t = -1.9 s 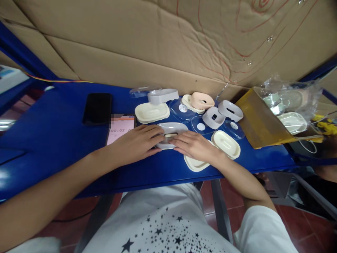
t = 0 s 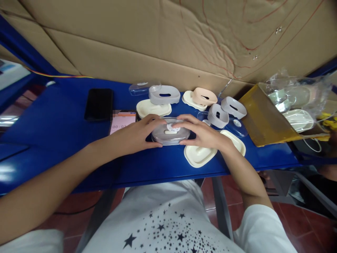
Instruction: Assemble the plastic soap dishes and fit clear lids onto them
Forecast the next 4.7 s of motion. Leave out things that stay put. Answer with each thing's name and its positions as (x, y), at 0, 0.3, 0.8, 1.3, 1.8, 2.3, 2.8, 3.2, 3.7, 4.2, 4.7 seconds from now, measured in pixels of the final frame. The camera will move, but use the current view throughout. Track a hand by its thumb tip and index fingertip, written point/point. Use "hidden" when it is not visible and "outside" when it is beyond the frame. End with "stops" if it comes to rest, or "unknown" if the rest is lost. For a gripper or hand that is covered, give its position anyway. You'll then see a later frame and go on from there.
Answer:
cream soap dish base: (170, 133) (172, 131) (182, 115) stops
grey slotted soap tray: (171, 134) (172, 133) (182, 115) stops
clear lid with sticker: (171, 130) (174, 129) (183, 111) stops
cream soap dish base: (200, 153) (200, 153) (200, 153) (188, 141) (178, 144) (178, 143) (179, 148) (178, 148) (178, 146) (179, 145) (177, 147)
clear lid with sticker: (204, 119) (204, 119) (204, 119) (204, 119) (204, 119) (212, 118) (180, 142) stops
left hand: (161, 142)/(166, 123) (161, 141)/(167, 122) (162, 134)/(166, 125) (167, 152)/(178, 147) (164, 153)/(160, 151) (165, 153)/(162, 151) (167, 152)/(173, 141) (167, 152)/(177, 138) (168, 155)/(177, 141) (168, 154)/(179, 141) (168, 154)/(180, 143)
right hand: (180, 143)/(172, 129) (181, 143)/(176, 126) (200, 115)/(191, 102) (194, 165)/(184, 153) (227, 143)/(225, 137) (220, 126)/(215, 124) (188, 129)/(182, 123) (179, 160)/(180, 139) (180, 161)/(182, 137) (182, 159)/(188, 135) (181, 162)/(185, 137)

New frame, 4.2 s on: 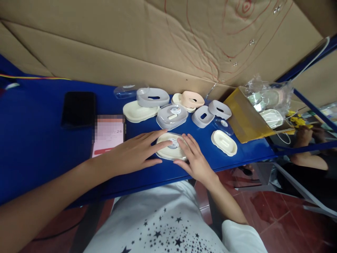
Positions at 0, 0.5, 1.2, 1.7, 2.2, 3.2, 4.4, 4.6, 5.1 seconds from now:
cream soap dish base: (171, 148) (170, 150) (171, 150) (160, 150) (162, 148) (163, 147) (166, 148) (167, 148) (167, 152)
grey slotted soap tray: (203, 116) (203, 116) (203, 116) (203, 116) (202, 118) (161, 145) (165, 148) (167, 148) (166, 152)
clear lid with sticker: (172, 145) (171, 146) (184, 137) (198, 123) (192, 131) (192, 131) (195, 132) (186, 143) (166, 148)
left hand: (160, 157)/(171, 144) (160, 158)/(172, 145) (160, 158)/(170, 144) (143, 160)/(143, 161) (151, 162)/(158, 146) (156, 162)/(166, 141) (154, 161)/(165, 131) (155, 161)/(166, 131) (158, 166)/(170, 137)
right hand: (175, 161)/(179, 137) (174, 165)/(177, 139) (186, 150)/(189, 133) (207, 117)/(198, 118) (204, 125)/(200, 118) (169, 162)/(162, 151) (196, 146)/(197, 129) (194, 158)/(190, 140) (178, 166)/(167, 148)

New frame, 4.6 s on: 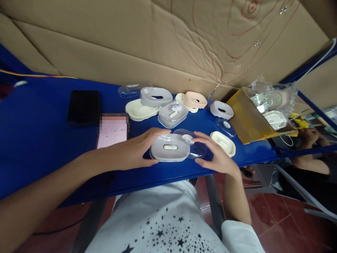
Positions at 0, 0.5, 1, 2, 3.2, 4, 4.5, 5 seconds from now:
cream soap dish base: (170, 148) (169, 151) (166, 145) (205, 125) stops
grey slotted soap tray: (170, 148) (169, 152) (166, 146) (205, 125) stops
clear lid with sticker: (189, 143) (169, 148) (166, 142) (206, 121) stops
cream soap dish base: (224, 143) (224, 143) (224, 143) (185, 146) (187, 146) (180, 145) (182, 145) (185, 146)
grey slotted soap tray: (156, 97) (156, 97) (156, 97) (156, 97) (184, 144) (179, 145) (180, 145) (182, 147)
clear lid with sticker: (130, 91) (130, 91) (130, 91) (130, 91) (130, 91) (133, 92) (159, 102) (183, 143)
left hand: (158, 160)/(170, 131) (160, 165)/(173, 136) (161, 160)/(164, 136) (154, 117)/(158, 109) (169, 154)/(179, 152) (138, 96)/(133, 87) (163, 116)/(157, 100) (181, 157)/(182, 140)
right hand: (196, 159)/(192, 140) (180, 166)/(170, 148) (235, 133)/(231, 129) (188, 162)/(179, 151) (190, 159)/(187, 145) (189, 159)/(188, 141) (190, 158)/(191, 139) (191, 158)/(194, 138)

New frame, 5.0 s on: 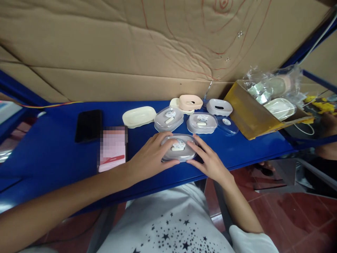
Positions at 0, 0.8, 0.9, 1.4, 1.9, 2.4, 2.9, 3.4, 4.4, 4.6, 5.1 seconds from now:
cream soap dish base: (178, 150) (176, 150) (177, 149) (180, 147) (162, 150) (147, 132) (133, 116) stops
grey slotted soap tray: (178, 150) (176, 151) (177, 151) (181, 149) (162, 151) (144, 127) (133, 116) stops
clear lid with sticker: (178, 146) (177, 146) (178, 146) (181, 144) (162, 147) (144, 124) (132, 112) stops
cream soap dish base: (139, 117) (139, 117) (139, 117) (139, 117) (140, 114) (132, 109) (168, 156) (156, 164) (168, 159) (169, 159) (164, 163)
peach slotted soap tray: (191, 102) (191, 102) (191, 102) (191, 102) (191, 102) (191, 102) (189, 102) (170, 151) (170, 159) (171, 160) (168, 162)
clear lid with sticker: (227, 125) (227, 125) (227, 125) (227, 125) (227, 125) (227, 125) (227, 125) (227, 125) (229, 143) (213, 155) (171, 158)
left hand: (177, 160)/(177, 144) (169, 162)/(179, 144) (170, 163)/(180, 145) (173, 158)/(183, 144) (140, 122)/(140, 108) (136, 128)/(127, 109) (163, 169)/(167, 155) (158, 169)/(159, 143) (159, 172)/(166, 150) (161, 173)/(164, 146) (160, 174)/(165, 146)
right hand: (189, 160)/(187, 140) (189, 159)/(187, 142) (189, 159)/(187, 142) (191, 159)/(190, 142) (163, 171)/(167, 149) (156, 125)/(150, 115) (186, 104)/(187, 100) (169, 167)/(167, 153) (227, 152)/(230, 140) (214, 170)/(212, 151) (175, 177)/(166, 161)

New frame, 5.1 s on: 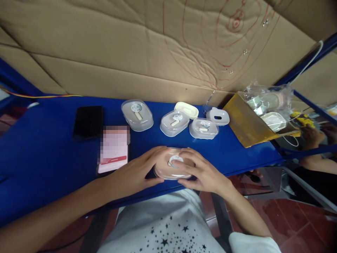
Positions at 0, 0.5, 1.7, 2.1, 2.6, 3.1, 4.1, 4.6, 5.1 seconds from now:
cream soap dish base: (174, 167) (171, 167) hidden hidden hidden hidden (149, 129) stops
peach slotted soap tray: (172, 165) (171, 165) (169, 167) (169, 168) (170, 168) (171, 165) (149, 129) stops
clear lid with sticker: (174, 162) (173, 162) (171, 164) (172, 164) (173, 165) (173, 161) (147, 124) stops
cream soap dish base: (186, 110) (186, 110) (186, 110) (186, 110) (186, 110) (186, 110) (186, 110) (186, 110) (203, 100)
grey slotted soap tray: (218, 117) (218, 117) (218, 117) (218, 117) (218, 117) (218, 117) (224, 127) (221, 151) (221, 151)
left hand: (164, 177)/(171, 149) (161, 177)/(171, 150) (161, 180)/(171, 152) (161, 179)/(171, 150) (161, 174)/(172, 151) (163, 172)/(171, 150) (147, 140)/(151, 123) (156, 154)/(163, 146) (158, 160)/(165, 154)
right hand: (179, 181)/(172, 164) (175, 183)/(168, 166) (169, 186)/(163, 169) (170, 184)/(165, 169) (171, 183)/(164, 170) (171, 181)/(168, 161) (222, 135)/(221, 130) (212, 122)/(207, 120) (201, 113)/(203, 105)

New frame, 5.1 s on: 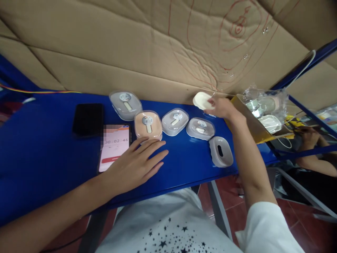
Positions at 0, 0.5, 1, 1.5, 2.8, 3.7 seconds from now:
cream soap dish base: (204, 101) (176, 162) (173, 160) (173, 160) (174, 156) (174, 157)
grey slotted soap tray: (221, 151) (221, 151) (198, 156) (174, 160) stops
clear lid with sticker: (210, 112) (210, 112) (210, 112) (210, 112) (211, 111) (175, 154)
left hand: (160, 159)/(166, 153) (165, 179)/(169, 174) (163, 169)/(173, 151) (164, 174)/(172, 154) (165, 169)/(171, 157) (165, 168)/(172, 143)
right hand: (201, 113)/(203, 105) (185, 174)/(179, 156) (202, 171)/(197, 161) (179, 175)/(172, 166) (213, 118)/(214, 111) (187, 170)/(182, 152)

